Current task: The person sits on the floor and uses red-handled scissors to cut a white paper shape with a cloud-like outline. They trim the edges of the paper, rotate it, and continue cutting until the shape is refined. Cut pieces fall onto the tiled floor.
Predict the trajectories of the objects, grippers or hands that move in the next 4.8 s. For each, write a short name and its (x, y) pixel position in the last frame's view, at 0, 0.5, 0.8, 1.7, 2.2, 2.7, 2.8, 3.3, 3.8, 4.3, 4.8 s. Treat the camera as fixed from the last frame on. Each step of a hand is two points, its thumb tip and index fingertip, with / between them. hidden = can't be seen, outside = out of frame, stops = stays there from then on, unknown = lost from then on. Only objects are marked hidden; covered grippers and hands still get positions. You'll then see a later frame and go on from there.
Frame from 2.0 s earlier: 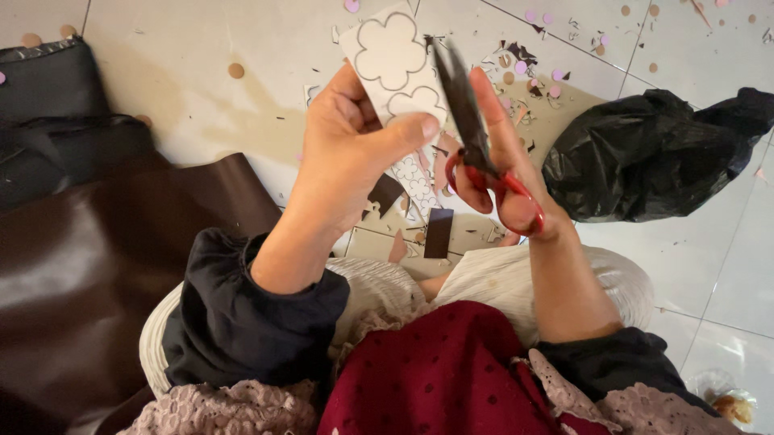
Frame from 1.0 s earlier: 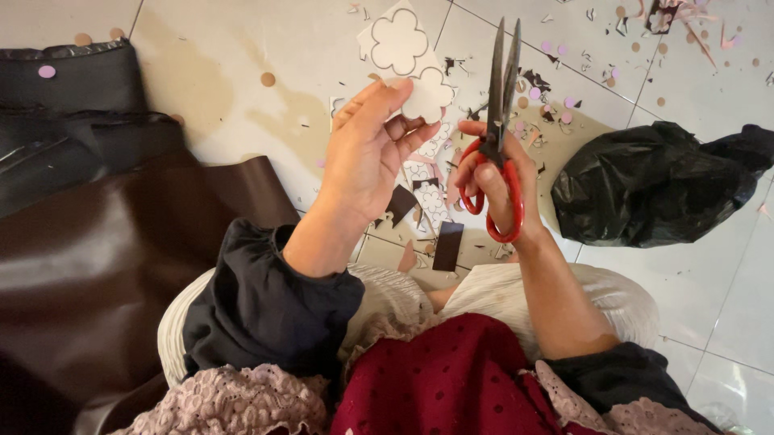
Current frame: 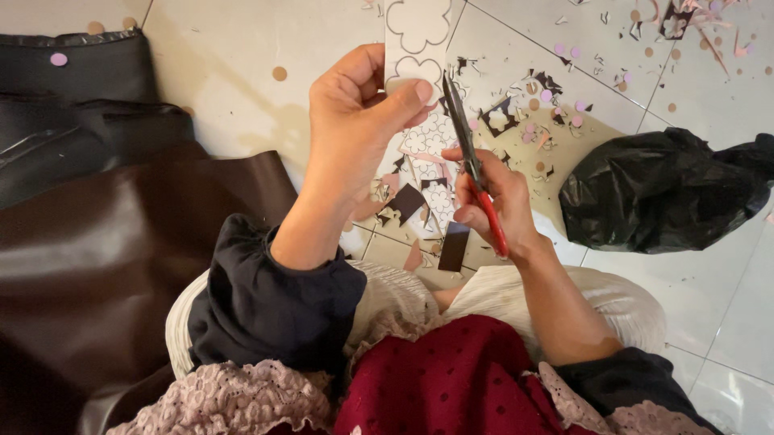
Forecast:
red-handled scissors: (473, 169) (474, 172) (486, 170) (491, 172) (493, 171) (494, 171) (494, 171) (497, 169) (500, 170) (502, 174) (508, 176)
white paper with cloud-like flower outline: (415, 58) (430, 65) (474, 101) (488, 111) (486, 112) (483, 114) (484, 115) (481, 118) (474, 122) (475, 123) (480, 126)
left hand: (424, 83)/(418, 61) (438, 94)/(430, 65) (469, 129)/(457, 95) (480, 138)/(465, 110) (482, 140)/(465, 113) (483, 141)/(466, 116) (484, 142)/(465, 120) (486, 141)/(474, 121) (495, 143)/(482, 140) (491, 143)/(482, 145) (498, 146)/(491, 141)
right hand: (452, 216)/(450, 157) (469, 229)/(448, 157) (502, 234)/(491, 116) (541, 236)/(525, 118) (542, 225)/(520, 104) (555, 230)/(521, 101) (556, 230)/(521, 102) (555, 231)/(527, 101) (547, 229)/(529, 109) (543, 234)/(529, 109) (556, 232)/(534, 103)

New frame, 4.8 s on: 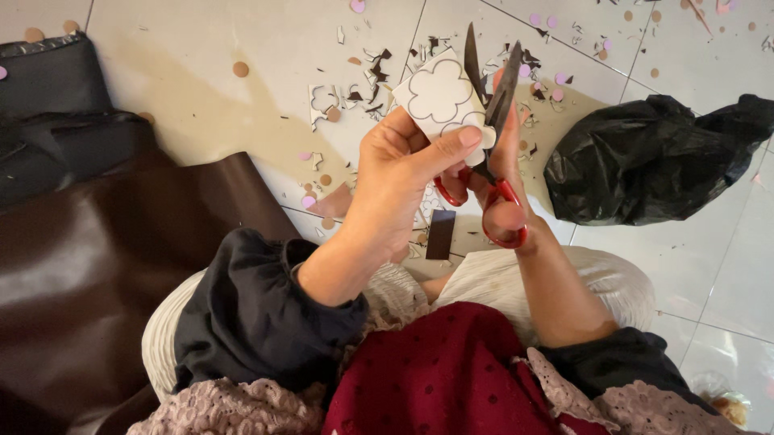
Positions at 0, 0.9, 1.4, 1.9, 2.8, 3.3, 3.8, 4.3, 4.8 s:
white paper with cloud-like flower outline: (450, 114) (459, 115) (462, 120) (460, 117) (466, 127) (462, 134) (457, 113) (457, 128) (457, 130)
left hand: (470, 134)/(463, 128) (464, 132)/(458, 136) (464, 135)/(446, 151) (460, 132)/(423, 154) (466, 143)/(436, 160) (459, 156)/(444, 161) (470, 140)/(462, 147) (460, 157)/(444, 165) (463, 158)/(461, 159)
right hand: (534, 222)/(510, 84) (556, 242)/(512, 70) (554, 244)/(512, 77) (509, 146)/(484, 98) (553, 231)/(505, 101) (554, 246)/(503, 91) (524, 228)/(507, 91) (532, 235)/(492, 101) (522, 191)/(483, 116)

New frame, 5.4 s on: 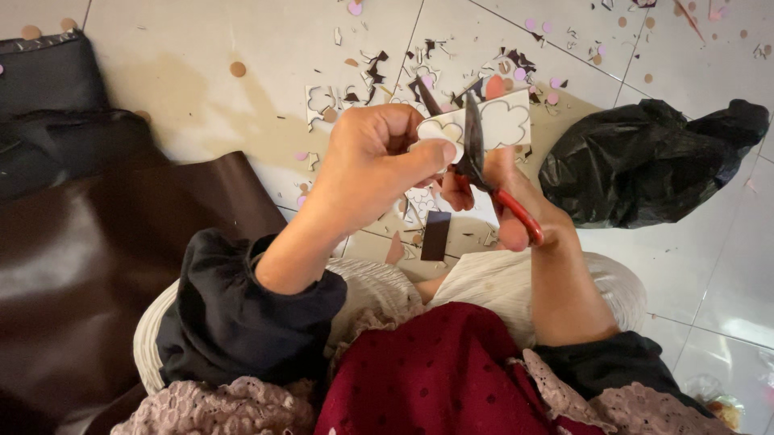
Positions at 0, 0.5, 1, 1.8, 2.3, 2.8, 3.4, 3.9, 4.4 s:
red-handled scissors: (473, 172) (469, 167) (459, 166) (464, 141) (460, 139) (463, 140) (460, 152) (465, 160) (467, 160)
white paper with cloud-like flower outline: (445, 132) (440, 125) (429, 125) (436, 93) (437, 87) (441, 92) (445, 104) (450, 112) (449, 116)
left hand: (449, 146)/(431, 163) (439, 128)/(431, 147) (432, 135)/(407, 156) unknown
right hand: (520, 245)/(466, 121) (490, 224)/(456, 173) (520, 234)/(445, 180) (522, 197)/(461, 154) (511, 185)/(466, 150) (520, 189)/(466, 145) (518, 210)/(485, 94) (523, 218)/(481, 95) (522, 193)/(476, 105)

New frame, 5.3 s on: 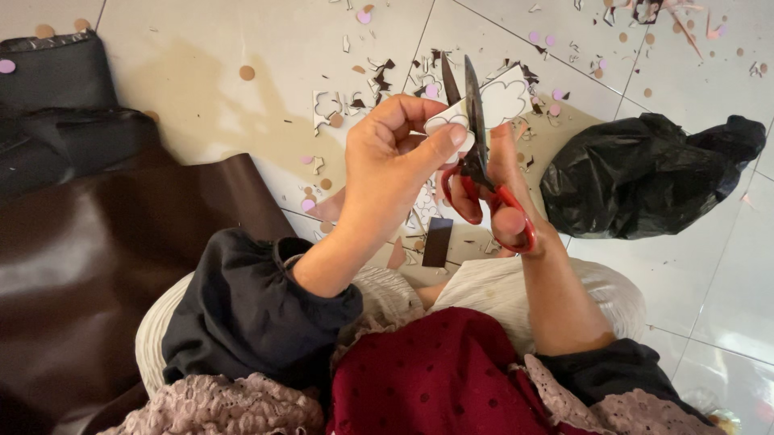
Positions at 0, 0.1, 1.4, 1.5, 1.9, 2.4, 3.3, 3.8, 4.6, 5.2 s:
red-handled scissors: (475, 164) (475, 165) (464, 161) (462, 159) (457, 160) (451, 160) (458, 152) (454, 151) (456, 151) (459, 157)
white paper with cloud-like flower outline: (451, 124) (450, 125) (435, 125) (434, 123) (434, 128) (425, 124) (420, 114) (426, 120) stops
left hand: (455, 129)/(447, 114) (455, 129)/(447, 115) (439, 130)/(436, 126) (437, 128)/(435, 124) (434, 132)/(432, 130) (427, 130)/(428, 125) (426, 117)/(422, 110) (436, 123)/(428, 111) (437, 122)/(430, 109) (437, 131)/(427, 112)
right hand: (505, 153)/(464, 118) (505, 171)/(467, 113) (515, 214)/(472, 100) (511, 213)/(468, 102) (519, 208)/(474, 99) (504, 205)/(471, 101) (495, 199)/(490, 91) (486, 208)/(493, 91) (491, 205)/(488, 87) (502, 213)/(487, 87)

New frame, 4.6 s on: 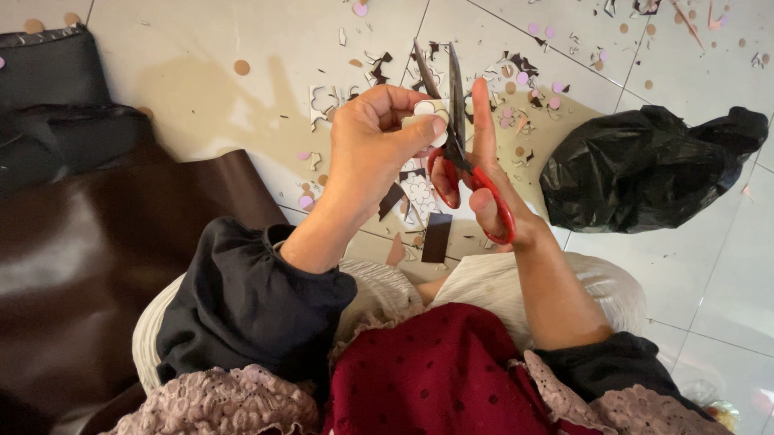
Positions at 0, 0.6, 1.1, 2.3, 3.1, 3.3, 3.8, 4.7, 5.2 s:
red-handled scissors: (456, 147) (458, 153) (461, 158) (455, 154) (449, 163) stops
white paper with cloud-like flower outline: (428, 116) (430, 120) (433, 127) (376, 47) (376, 53) (384, 55) (387, 58) (398, 57) (398, 57)
left hand: (437, 118)/(430, 105) (437, 127)/(427, 108) (441, 135)/(428, 114) (372, 68)/(359, 31) (355, 54)/(355, 30) (363, 59)/(363, 37) (369, 63)/(367, 40) (380, 63)/(377, 43) (378, 63)/(377, 45)
right hand: (491, 202)/(488, 82) (503, 210)/(487, 83) (520, 217)/(492, 88) (448, 200)/(434, 146) (436, 221)/(427, 151) (434, 216)/(428, 151) (434, 212)/(425, 159) (457, 212)/(419, 156) (436, 212)/(420, 144)

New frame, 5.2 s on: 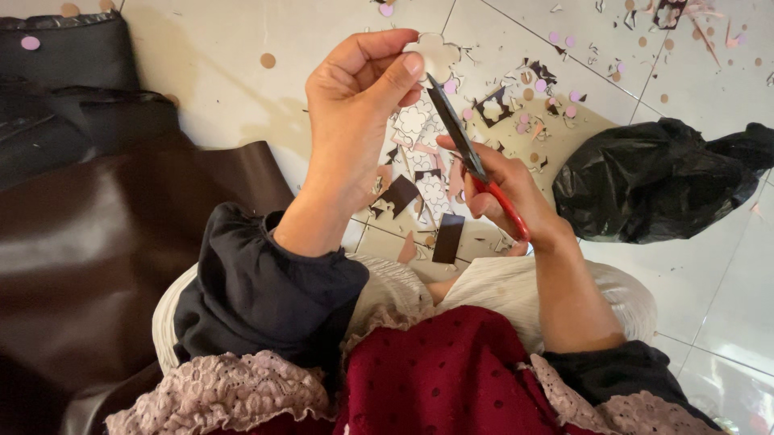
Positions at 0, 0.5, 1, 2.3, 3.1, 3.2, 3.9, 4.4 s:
red-handled scissors: (473, 162) (487, 146) (485, 156) (500, 148) (490, 158) (490, 159) (491, 159) (535, 135)
white paper with cloud-like flower outline: (433, 56) (402, 42) (415, 58) (421, 73) (457, 121) (457, 121) (461, 124) (478, 151)
left hand: (414, 61)/(413, 43) (412, 63)/(402, 29) (427, 70)/(422, 55) (433, 84)/(427, 75) (468, 125)/(460, 112) (468, 127)/(459, 113) (464, 128)/(458, 116) (467, 160)/(472, 125)
right hand: (458, 210)/(443, 143) (466, 199)/(487, 129) (465, 208)/(486, 142) (522, 196)/(478, 112) (522, 214)/(492, 97) (525, 213)/(493, 97) (526, 212)/(497, 98) (496, 164)/(513, 112)

